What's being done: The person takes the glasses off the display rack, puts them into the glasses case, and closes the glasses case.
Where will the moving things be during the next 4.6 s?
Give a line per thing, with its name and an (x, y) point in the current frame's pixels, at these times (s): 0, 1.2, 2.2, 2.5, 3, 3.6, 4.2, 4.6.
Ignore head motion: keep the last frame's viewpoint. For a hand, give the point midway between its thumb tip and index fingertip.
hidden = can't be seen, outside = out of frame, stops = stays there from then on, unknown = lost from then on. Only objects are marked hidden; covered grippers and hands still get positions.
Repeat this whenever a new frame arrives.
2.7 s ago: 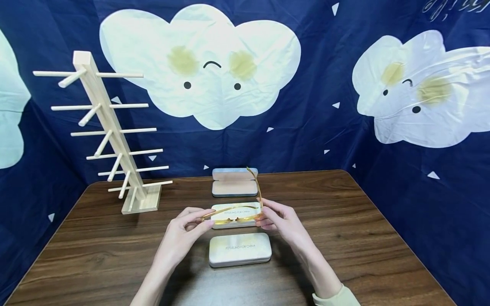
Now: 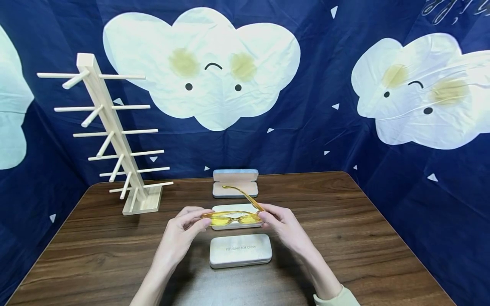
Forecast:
yellow sunglasses: (235, 219) (236, 220) (236, 221) (235, 217) (238, 205) (238, 195) (237, 188) (236, 188)
left hand: (205, 216) (205, 217) (204, 220) (206, 212) (209, 201) (211, 192) (210, 187) (211, 186)
right hand: (249, 210) (252, 216) (252, 215) (252, 212) (253, 203) (251, 193) (249, 188) (249, 186)

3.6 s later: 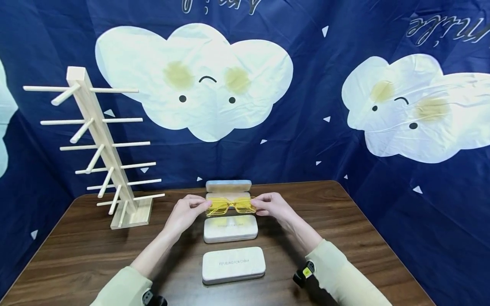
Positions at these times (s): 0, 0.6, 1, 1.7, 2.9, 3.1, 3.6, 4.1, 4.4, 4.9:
left hand: (204, 204) (203, 198) (204, 196) (203, 197) (202, 197) (202, 197) (200, 197) (201, 187) stops
right hand: (244, 204) (242, 198) (242, 196) (240, 196) (240, 197) (241, 197) (242, 195) (242, 191) (243, 187) (242, 186)

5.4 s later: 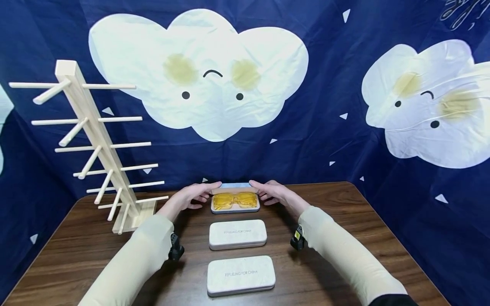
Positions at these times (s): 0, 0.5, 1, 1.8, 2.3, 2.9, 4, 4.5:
left hand: (209, 190) (208, 192) (209, 194) (210, 193) (210, 195) (208, 197) (208, 200) (208, 203)
right hand: (247, 189) (246, 190) (246, 190) (246, 191) (245, 193) (246, 193) (247, 199) (247, 203)

